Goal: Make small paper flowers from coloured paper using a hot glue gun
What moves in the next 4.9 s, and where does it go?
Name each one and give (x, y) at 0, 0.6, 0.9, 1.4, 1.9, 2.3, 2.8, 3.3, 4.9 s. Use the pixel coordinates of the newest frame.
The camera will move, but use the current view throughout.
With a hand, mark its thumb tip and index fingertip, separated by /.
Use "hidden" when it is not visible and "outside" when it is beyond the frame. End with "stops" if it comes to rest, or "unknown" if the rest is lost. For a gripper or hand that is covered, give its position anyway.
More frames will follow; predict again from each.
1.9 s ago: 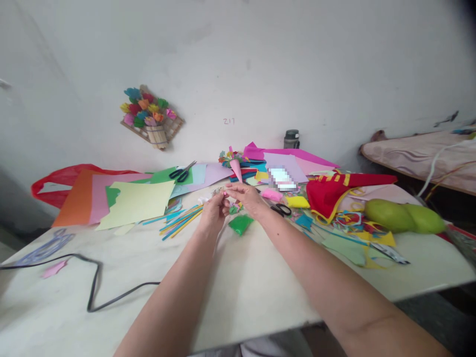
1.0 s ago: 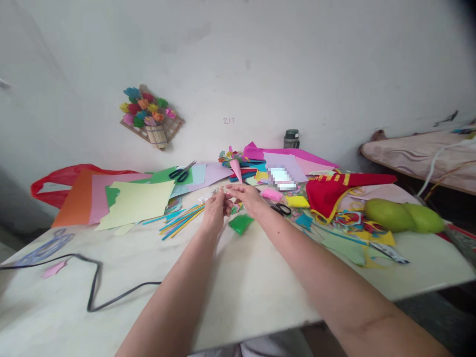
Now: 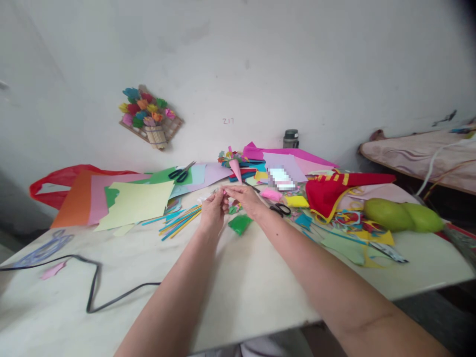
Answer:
small pink paper flower cutout: (225, 191) (224, 190) (223, 191) (226, 192) (225, 192) (234, 186) (240, 190) (241, 193) (243, 198)
left hand: (223, 188)/(225, 196) (225, 187)/(226, 198) (221, 186)/(227, 197) (227, 190)/(228, 195) (225, 189)/(226, 196) (222, 188)/(225, 195) (219, 196)/(219, 195) (216, 199)/(216, 200) (212, 201)/(198, 201)
right hand: (227, 190)/(221, 190) (225, 192)/(223, 193) (226, 191)/(223, 191) (228, 188)/(225, 189) (225, 191)/(223, 189) (236, 184)/(233, 186) (240, 188)/(238, 189) (241, 196)/(239, 195) (249, 196)/(245, 197)

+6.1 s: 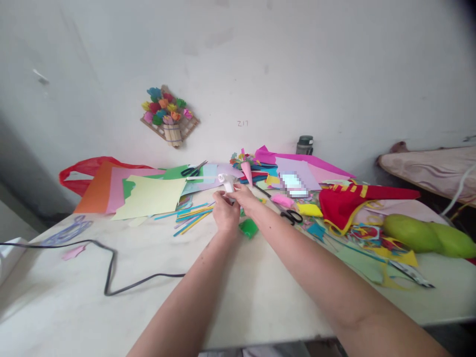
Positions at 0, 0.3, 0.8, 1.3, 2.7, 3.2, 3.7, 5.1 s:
white hot glue gun: (228, 184) (240, 178) (254, 181) (258, 184) (260, 183) (261, 182) (261, 182) (256, 192)
lilac paper flower cutout: (238, 207) (238, 207) (238, 207) (238, 207) (241, 201) (240, 197) (236, 196) (228, 196)
left hand: (236, 200)/(225, 193) (222, 196)/(220, 192) (211, 206)/(212, 205) (236, 203)/(232, 202) (245, 201)/(241, 200) (244, 202)/(241, 188) (238, 198)/(232, 198) (230, 199)/(231, 200)
right hand: (229, 195)/(228, 186) (238, 188)/(238, 181) (245, 193)/(247, 190) (255, 200)/(250, 190) (250, 201)/(251, 189) (254, 199)/(251, 191) (253, 197)/(253, 191) (249, 202)/(255, 206)

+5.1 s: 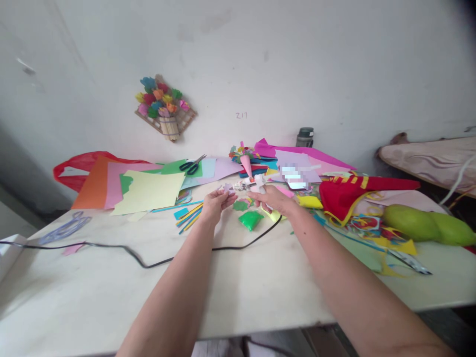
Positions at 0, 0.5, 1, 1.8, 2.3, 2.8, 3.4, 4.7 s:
white hot glue gun: (255, 184) (256, 181) (261, 177) (256, 181) stops
right hand: (249, 195)/(255, 199) (250, 191)/(256, 198) (252, 185)/(255, 190) (250, 192)/(255, 197) stops

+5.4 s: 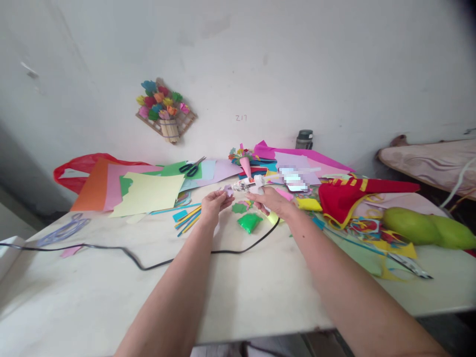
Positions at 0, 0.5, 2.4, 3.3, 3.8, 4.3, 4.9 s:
white hot glue gun: (253, 184) (252, 185) (234, 190) (232, 204) (232, 204) (232, 204) hidden
lilac paper flower cutout: (228, 190) (227, 190) (178, 170) (228, 183) (235, 190) (235, 190) (240, 190)
left hand: (229, 192)/(226, 194) (229, 192)/(225, 193) (179, 174)/(175, 175) (228, 185)/(225, 187) (234, 190)/(230, 193) (235, 192)/(232, 195) (240, 192)/(236, 194)
right hand: (247, 196)/(255, 201) (247, 197)/(255, 202) (238, 198)/(234, 192) (253, 192)/(252, 193) (257, 201)/(255, 202) (255, 199)/(254, 199) (253, 187)/(251, 191)

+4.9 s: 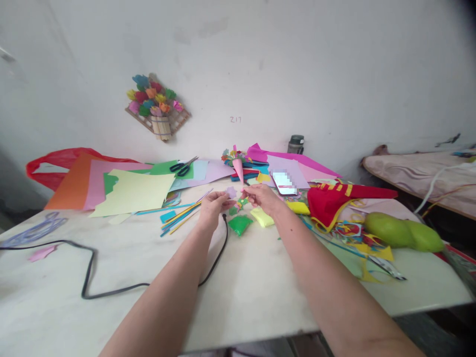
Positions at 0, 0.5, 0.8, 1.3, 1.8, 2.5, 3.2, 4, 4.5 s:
right hand: (244, 189)/(242, 193) (239, 194)/(239, 190) (239, 195)/(237, 190) (241, 189)/(240, 192) (237, 189)/(241, 197) (237, 190)/(240, 197) (235, 190)/(236, 194) stops

